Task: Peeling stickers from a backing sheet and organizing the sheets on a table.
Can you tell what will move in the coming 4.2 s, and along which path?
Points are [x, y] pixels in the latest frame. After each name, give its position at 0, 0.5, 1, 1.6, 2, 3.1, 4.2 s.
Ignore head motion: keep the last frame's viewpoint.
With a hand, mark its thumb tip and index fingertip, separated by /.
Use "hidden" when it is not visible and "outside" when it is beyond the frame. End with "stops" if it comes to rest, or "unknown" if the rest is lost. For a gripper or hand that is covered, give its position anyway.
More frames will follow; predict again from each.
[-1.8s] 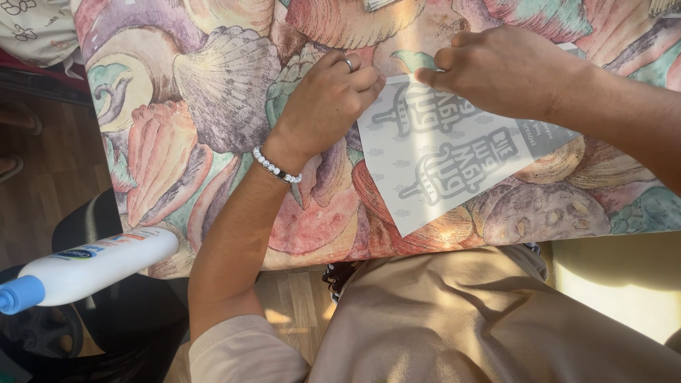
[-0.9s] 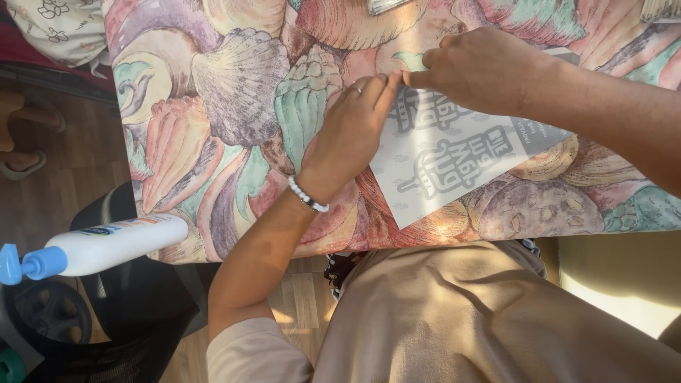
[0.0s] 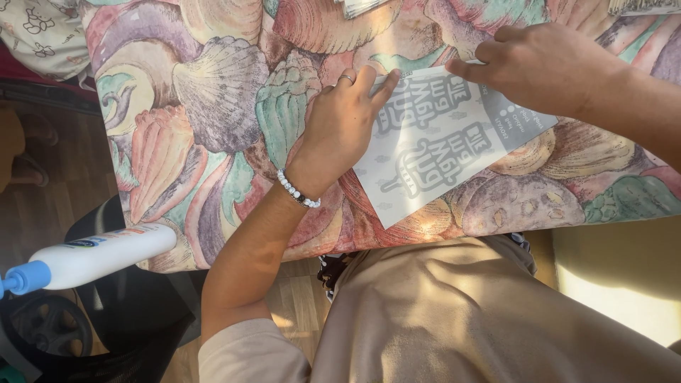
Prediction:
printed shawarma paper wrapper: [441, 135] [440, 137] [441, 133] [440, 131] [436, 130] [438, 135] [464, 29]
left hand: [365, 100]/[393, 72] [364, 102]/[400, 72] [380, 102]/[399, 70] [386, 105]/[413, 70] [364, 103]/[380, 76] [363, 97]/[384, 86] [398, 60]/[390, 61]
right hand: [501, 64]/[451, 64] [501, 62]/[442, 63] [522, 61]/[494, 62] [530, 39]/[508, 54] [508, 63]/[490, 59] [431, 84]/[414, 81] [505, 46]/[498, 3]

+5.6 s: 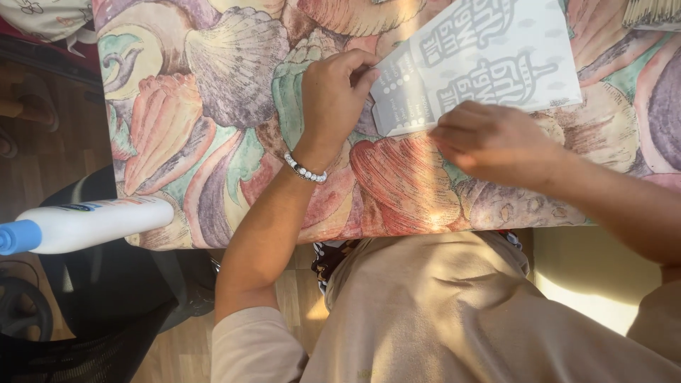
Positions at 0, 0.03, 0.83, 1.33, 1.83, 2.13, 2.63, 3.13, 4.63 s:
printed shawarma paper wrapper: [479, 62] [480, 63] [500, 83] [492, 85] [486, 88] [486, 88] [489, 89] [487, 88] [496, 83]
left hand: [379, 72]/[379, 64] [379, 73]/[379, 65] [400, 133]/[400, 131] [397, 132]/[396, 129] [386, 131]/[394, 132] [385, 133]/[393, 134] [392, 129]/[394, 133] [393, 134]/[406, 124] [398, 132]/[411, 123]
right hand: [438, 139]/[436, 139] [438, 142]/[432, 136] [437, 139]/[431, 133] [441, 132]/[435, 128] [476, 121]/[462, 120] [486, 143]/[488, 116] [526, 111]/[512, 114] [534, 107]/[523, 111] [440, 89]/[435, 83]

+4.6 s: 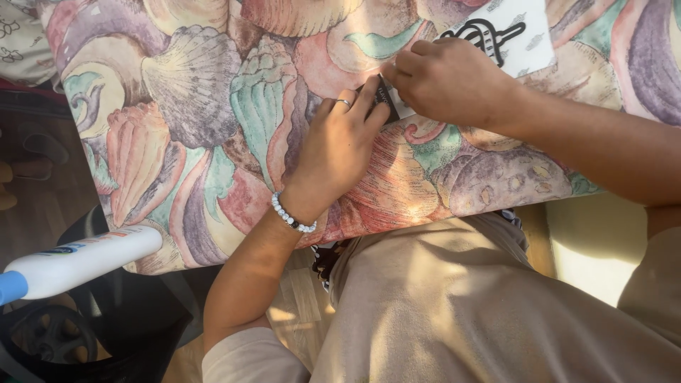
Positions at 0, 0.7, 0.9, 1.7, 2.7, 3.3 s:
printed shawarma paper wrapper: [458, 62] [445, 75] [442, 73] [440, 72] [448, 69] [449, 68]
left hand: [364, 129]/[377, 117] [366, 134]/[383, 116] [361, 140]/[412, 111] [376, 118]/[405, 102] [366, 131]/[385, 97] [378, 98]/[373, 77]

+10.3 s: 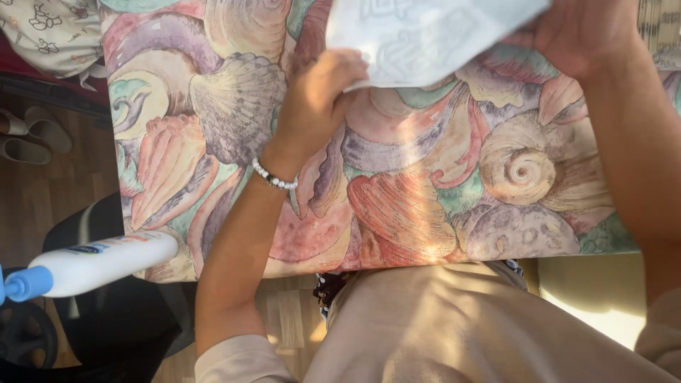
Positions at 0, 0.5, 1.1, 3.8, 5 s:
thin bunch of printed shawarma wrapper sheets: [426, 32] [432, 66] [449, 64] [435, 63] [425, 67]
left hand: [360, 83]/[363, 74] [367, 75]/[314, 43] [361, 69]/[351, 52] [377, 88]/[379, 87] [354, 88]/[358, 75]
right hand: outside [503, 51]/[514, 22] [530, 43]/outside [509, 49]/[531, 36] unknown

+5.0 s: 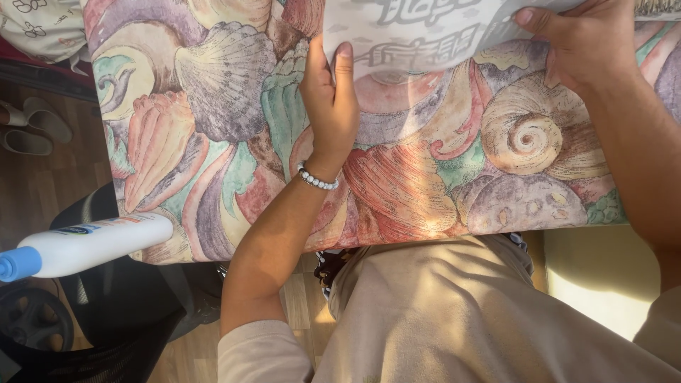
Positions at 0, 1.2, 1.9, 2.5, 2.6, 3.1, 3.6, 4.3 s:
thin bunch of printed shawarma wrapper sheets: [420, 21] [465, 106] [443, 122] [443, 124] [444, 123] [443, 127] stops
left hand: [343, 48]/[348, 35] [365, 141]/[364, 143] [356, 62]/[370, 58] [360, 57]/[359, 66] [360, 59]/[357, 64] [358, 71]/[367, 61] [364, 69]/[362, 75] [338, 74]/[339, 73]

